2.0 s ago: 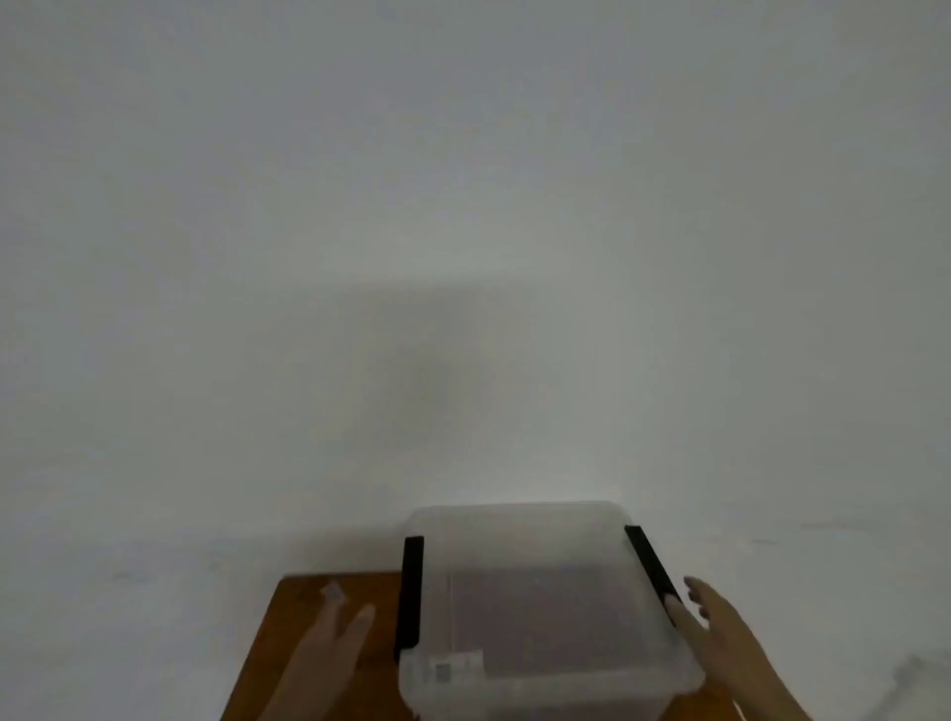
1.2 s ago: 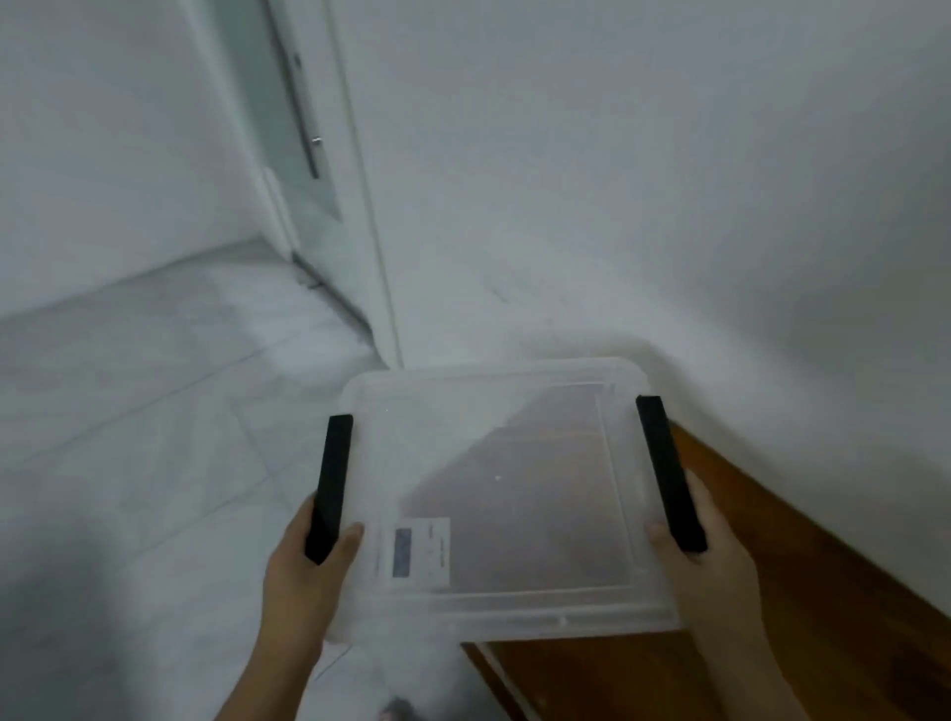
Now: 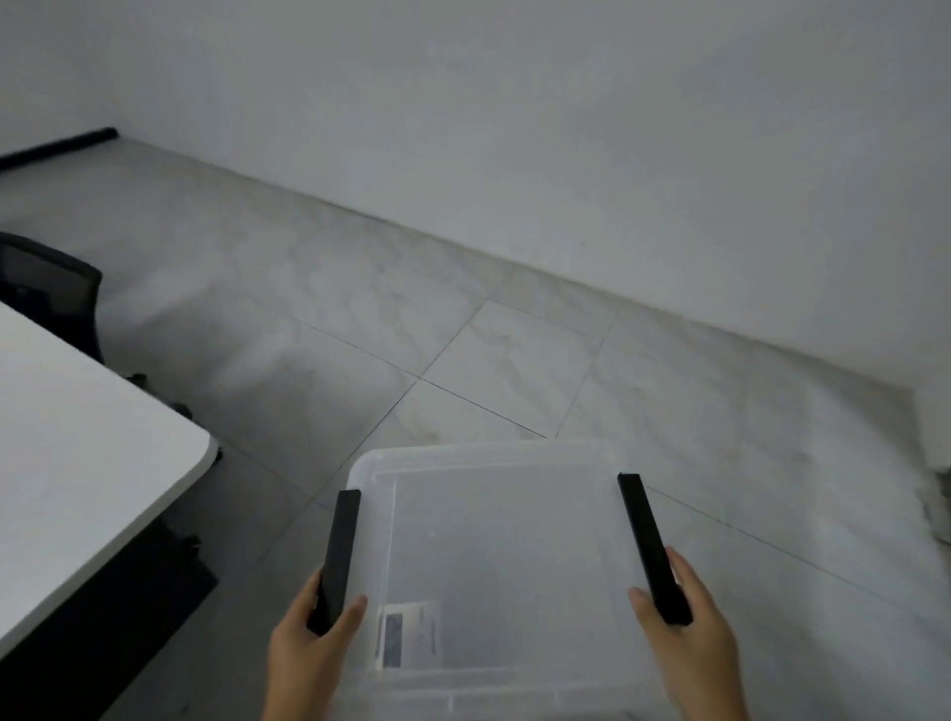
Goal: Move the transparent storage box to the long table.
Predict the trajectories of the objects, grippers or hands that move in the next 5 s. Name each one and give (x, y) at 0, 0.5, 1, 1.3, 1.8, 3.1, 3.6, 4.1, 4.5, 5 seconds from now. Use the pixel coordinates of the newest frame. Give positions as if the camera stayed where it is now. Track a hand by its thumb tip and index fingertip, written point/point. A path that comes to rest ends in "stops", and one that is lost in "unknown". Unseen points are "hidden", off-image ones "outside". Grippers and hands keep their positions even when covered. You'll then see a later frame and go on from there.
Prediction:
transparent storage box with black latches: (498, 580) (433, 306) (360, 206) (296, 191) (225, 148) (54, 80) outside outside outside outside
transparent box lid: (498, 565) (431, 297) (357, 199) (293, 185) (221, 142) (50, 75) outside outside outside outside
white digital hygrometer: (409, 638) (387, 360) (336, 256) (285, 235) (213, 186) (50, 110) outside outside outside outside
left hand: (365, 599)/(336, 562) (355, 308)/(335, 301) (310, 211)/(291, 215) (259, 188)/(244, 196) (187, 151)/(170, 156) (22, 83)/(8, 87) outside outside outside outside
right hand: (624, 597)/(653, 552) (495, 288)/(513, 271) (402, 184)/(409, 174) (334, 169)/(337, 162) (256, 129)/(260, 123) (81, 68)/(84, 65) (18, 63)/(23, 61) outside outside outside

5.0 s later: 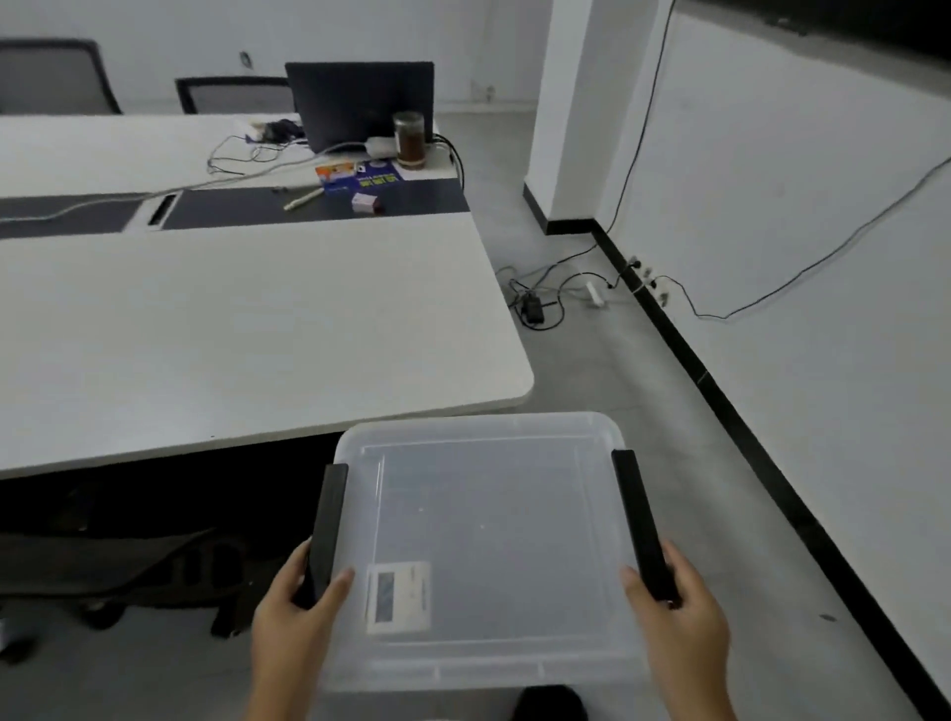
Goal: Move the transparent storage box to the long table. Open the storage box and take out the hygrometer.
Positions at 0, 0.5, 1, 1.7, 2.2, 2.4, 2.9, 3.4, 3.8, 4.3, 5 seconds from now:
transparent storage box with black latches: (484, 557) (424, 340) (389, 306) (373, 298) stops
transparent box lid: (484, 541) (421, 325) (385, 289) (368, 282) (368, 282) (368, 282) (368, 282) (368, 282) (368, 280) (304, 267) (109, 384)
white digital hygrometer: (398, 596) (364, 404) (336, 360) hidden hidden hidden (319, 355) stops
left hand: (352, 574)/(324, 537) (322, 372)/(287, 359) (293, 315)/(276, 310) (347, 282)/(332, 261) (348, 281)/(333, 260) (348, 279)/(333, 259) (285, 290)/(266, 301) (255, 311)/(268, 326) (278, 302)/(264, 309) (200, 318)/(181, 323) (92, 429)/(27, 449)
right hand: (618, 574)/(649, 534) (513, 329)/(524, 304) (469, 303)/(483, 292) (460, 283)/(476, 287) (462, 283)/(471, 285) (474, 284)/(480, 293) (371, 293)/(388, 265) (371, 290)/(388, 263) (461, 290)/(459, 291) (391, 255)/(398, 245) (166, 360)/(196, 335)

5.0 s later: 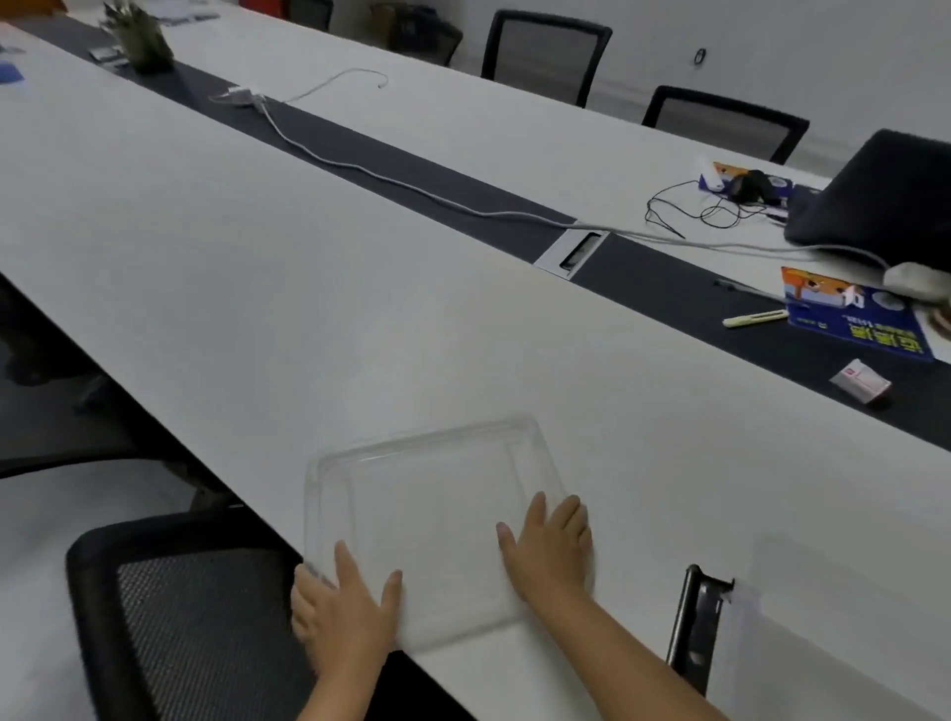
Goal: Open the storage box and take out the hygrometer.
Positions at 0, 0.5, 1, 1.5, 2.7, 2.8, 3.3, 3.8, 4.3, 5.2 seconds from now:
transparent box lid: (438, 532) (466, 512) stops
white digital hygrometer: outside outside outside outside outside outside outside outside (949, 658) (830, 435)
left hand: (394, 576)/(333, 549) (533, 567)/(499, 513) (761, 673)/(769, 594) (752, 667)/(749, 590) outside outside outside outside/(930, 604) (864, 611)/(900, 603) (810, 529)/(843, 537)
right hand: (504, 519)/(547, 487) (659, 498)/(663, 474) outside/(734, 684) outside outside outside outside outside outside (836, 442)/(861, 411)

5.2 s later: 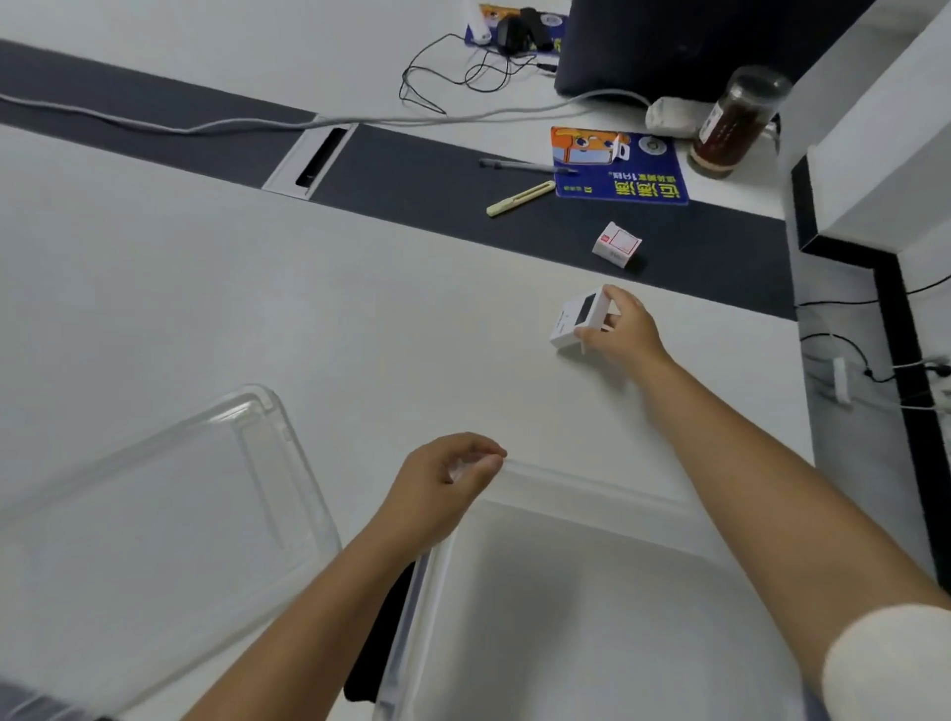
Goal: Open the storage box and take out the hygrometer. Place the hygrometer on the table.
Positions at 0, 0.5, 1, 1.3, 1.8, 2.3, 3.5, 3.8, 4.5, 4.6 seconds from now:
transparent box lid: (149, 557) (149, 557) (149, 557) (121, 573) (90, 550) (579, 617) (600, 634) stops
white digital hygrometer: (581, 318) (576, 298) stops
left hand: (499, 455)/(513, 463) (501, 445)/(514, 453) (234, 513)/(225, 479) (35, 687)/outside outside (348, 576)/(356, 557) (600, 620)/(583, 517) stops
right hand: (577, 328)/(602, 286) (577, 310)/(604, 269) (371, 418)/(376, 376) (250, 514)/(283, 469) (265, 440)/(296, 417) (807, 604)/(815, 584) (788, 654)/(847, 656) (797, 674)/(825, 708) (778, 679)/(834, 704) (782, 682)/(836, 707)

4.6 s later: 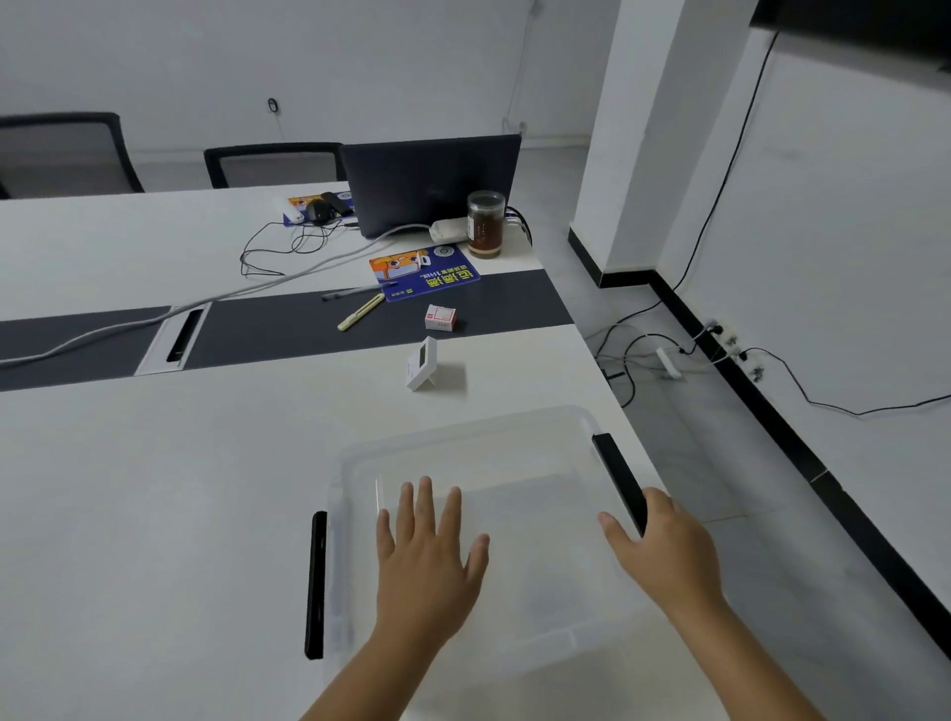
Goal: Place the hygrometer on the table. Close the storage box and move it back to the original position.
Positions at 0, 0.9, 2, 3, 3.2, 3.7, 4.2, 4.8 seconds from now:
left hand: (481, 528)/(450, 474) (368, 585)/(335, 579) (367, 581)/(328, 540) unknown
right hand: (604, 512)/(640, 512) (471, 541)/(484, 471) (618, 538)/(631, 513) unknown

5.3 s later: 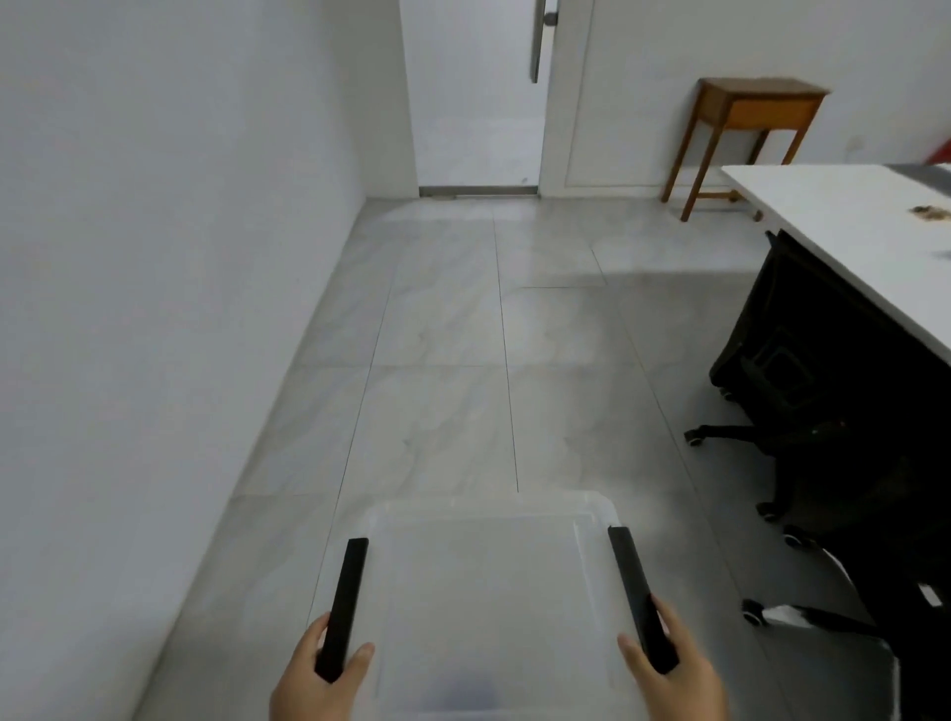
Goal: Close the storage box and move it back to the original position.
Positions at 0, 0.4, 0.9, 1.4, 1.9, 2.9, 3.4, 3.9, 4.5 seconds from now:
transparent storage box with black latches: (490, 617) (525, 358) (530, 234) (539, 169) (578, 135) (706, 112) (768, 107) (820, 90) (792, 69)
transparent box lid: (490, 607) (525, 352) (530, 231) (539, 167) (579, 134) (708, 111) (769, 106) (822, 89) (792, 68)
left hand: (377, 649)/(343, 621) (453, 361)/(431, 348) (483, 240)/(464, 237) (501, 170)/(490, 167) (548, 135)/(539, 132) (684, 107)/(680, 105) (744, 103)/(740, 103) (797, 86)/(794, 85) (772, 66)/(761, 66)
right hand: (608, 649)/(638, 604) (596, 374)/(620, 359) (580, 234)/(593, 227) (574, 172)/(588, 170) (607, 138)/(620, 138) (724, 117)/(739, 118) (785, 110)/(798, 112) (840, 93)/(854, 93) (815, 71)/(822, 69)

